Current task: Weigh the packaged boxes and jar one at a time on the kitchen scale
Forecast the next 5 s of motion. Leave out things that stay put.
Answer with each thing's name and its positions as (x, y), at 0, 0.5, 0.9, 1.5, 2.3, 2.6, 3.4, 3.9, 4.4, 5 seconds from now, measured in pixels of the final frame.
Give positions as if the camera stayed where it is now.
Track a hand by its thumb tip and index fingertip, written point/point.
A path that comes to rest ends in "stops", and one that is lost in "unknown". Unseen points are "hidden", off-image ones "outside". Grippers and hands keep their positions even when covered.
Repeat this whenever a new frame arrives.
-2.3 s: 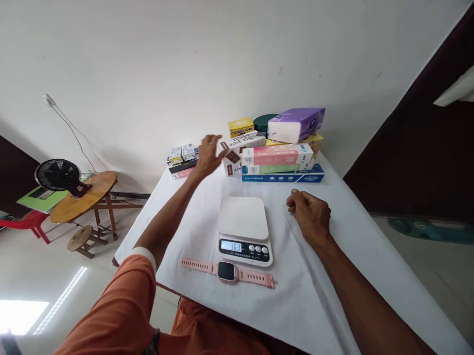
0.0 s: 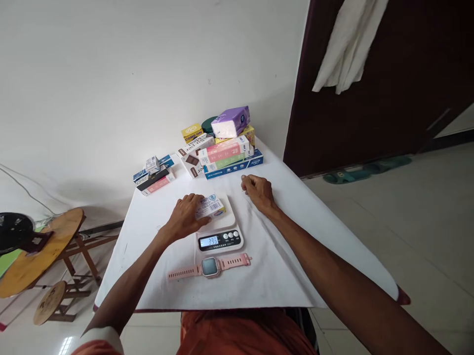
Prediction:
small white and yellow box: (210, 206) (222, 138) stops
small white and blue box: (153, 165) (153, 165) (153, 165) (151, 166) (188, 189) (213, 206) (206, 198) (199, 134) (197, 140) (197, 140)
left hand: (210, 217)/(208, 199) (220, 148)/(215, 136) (224, 148)/(218, 134) (156, 169)/(145, 166) (188, 196)/(181, 176) (213, 217)/(211, 194) (203, 206)/(200, 190) (198, 143)/(194, 132) (174, 154)/(171, 146) (163, 176)/(155, 171)

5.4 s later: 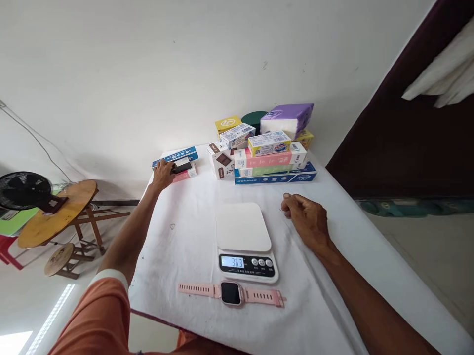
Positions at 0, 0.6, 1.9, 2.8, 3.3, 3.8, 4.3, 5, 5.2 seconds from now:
black toothpaste box: (178, 166) (183, 172) (295, 184) (291, 193) stops
pink toothpaste box: (183, 175) (183, 175) (183, 175) (181, 175) (182, 176) (217, 199) (254, 230) (294, 185) (291, 178)
left hand: (174, 175)/(176, 167) (178, 183)/(175, 174) (273, 189)/(275, 177) (186, 178)/(184, 169) (184, 184)/(179, 175) (208, 209)/(204, 191) (247, 244)/(242, 207) (270, 192)/(271, 175) (277, 185)/(279, 171)
right hand: (283, 194)/(285, 212) (285, 194)/(284, 211) (351, 181)/(336, 196) (274, 204)/(280, 219) (272, 208)/(283, 222) (287, 230)/(298, 247) (285, 231)/(287, 243) stops

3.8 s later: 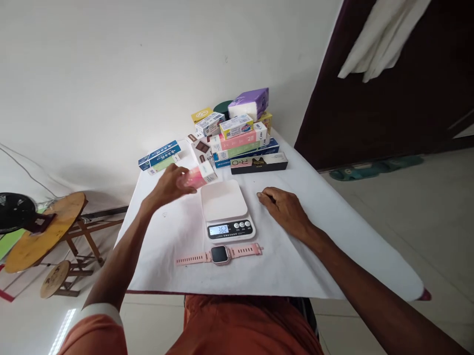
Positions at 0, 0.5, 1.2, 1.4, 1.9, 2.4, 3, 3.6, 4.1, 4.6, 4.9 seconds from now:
pink toothpaste box: (196, 177) (229, 196) (257, 157) (256, 153) (256, 157) stops
blue toothpaste box with white characters: (159, 155) (159, 155) (159, 155) (159, 155) (159, 155) (162, 153) (191, 182) (231, 197) (253, 154) (258, 139) (255, 142)
left hand: (193, 191)/(187, 177) (228, 212)/(221, 184) (242, 167)/(242, 154) (248, 161)/(248, 149) (197, 159)/(195, 151) (164, 161)/(158, 154) (184, 193)/(179, 179) (219, 212)/(214, 186) (233, 172)/(228, 154) (246, 150)/(239, 135) (182, 155)/(175, 143)
right hand: (258, 194)/(268, 205) (258, 196)/(260, 206) (256, 195)/(258, 204) (256, 195)/(258, 205) (257, 197)/(262, 208) (257, 194)/(262, 205) (255, 196)/(261, 206) (264, 192)/(265, 200) (272, 201)/(272, 207) stops

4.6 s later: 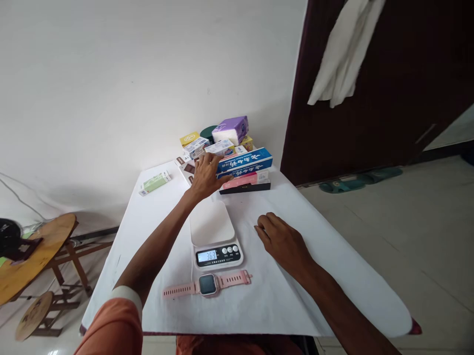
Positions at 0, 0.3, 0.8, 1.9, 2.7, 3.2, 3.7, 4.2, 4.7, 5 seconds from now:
light green toothpaste box: (155, 182) (155, 182) (159, 181) (235, 156) (231, 160) (211, 214) (213, 223) (236, 175) (236, 159) (234, 160)
left hand: (231, 174)/(224, 160) (174, 177)/(167, 166) (160, 189)/(156, 181) (230, 167)/(226, 149) (226, 172)/(219, 158) (200, 226)/(199, 205) (206, 235)/(201, 205) (225, 190)/(223, 171) (226, 162)/(221, 151) (197, 156)/(189, 147)

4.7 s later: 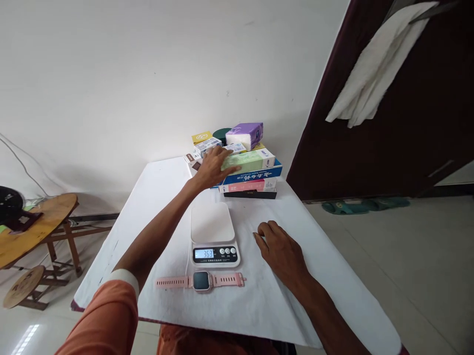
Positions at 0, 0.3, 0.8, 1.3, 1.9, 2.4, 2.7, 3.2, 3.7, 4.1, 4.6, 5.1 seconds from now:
small white and yellow box: (235, 148) (235, 148) (235, 148) (235, 148) (235, 148) (235, 148) (235, 148) (235, 148) (236, 147) (220, 136) (215, 214) (220, 220)
small white and blue box: (207, 145) (208, 146) (194, 143) (213, 222) (215, 223) (170, 185) (166, 164) stops
left hand: (235, 163)/(232, 152) (206, 153)/(199, 144) (196, 154)/(186, 146) (207, 233)/(203, 212) (218, 236)/(216, 208) (175, 190)/(167, 180) (172, 165)/(162, 161) (174, 161)/(157, 156) (235, 154)/(233, 147) (221, 147)/(216, 136) (218, 228)/(218, 209) (220, 233)/(221, 211)
right hand: (258, 232)/(261, 239) (250, 221)/(255, 230) (246, 216)/(247, 223) (246, 216)/(247, 223) (245, 216)/(249, 224) (245, 216)/(250, 224) (245, 214)/(252, 224) (246, 213)/(251, 222) (247, 215)/(249, 223) stops

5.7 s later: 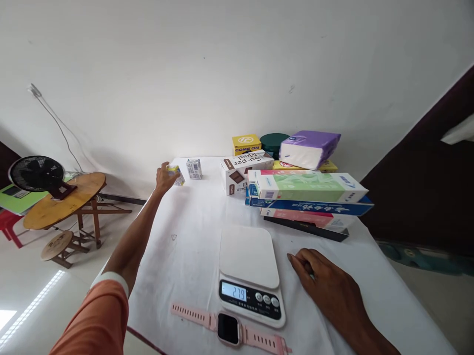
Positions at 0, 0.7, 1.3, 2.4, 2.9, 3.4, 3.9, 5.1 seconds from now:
small white and yellow box: (176, 175) (183, 166) (186, 167) stops
blue toothpaste box with white characters: (307, 205) (307, 205) (307, 205) (307, 205) (307, 205) (307, 205) (307, 205) (319, 196)
light green toothpaste box: (310, 185) (310, 185) (310, 185) (295, 212) (259, 257) (259, 257) (194, 181) (201, 186)
left hand: (179, 175)/(171, 165) (188, 169)/(179, 162) (190, 174)/(181, 165) (275, 226)/(274, 199) (248, 271)/(250, 238) (241, 265)/(245, 243) (190, 191)/(190, 180) (301, 203)/(294, 186)
right hand: (292, 255)/(302, 270) (294, 250)/(301, 265) (293, 251)/(302, 267) (294, 251)/(296, 261) (296, 251)/(300, 263) (294, 254)/(305, 268) (294, 253)/(306, 269) (296, 251)/(295, 260)

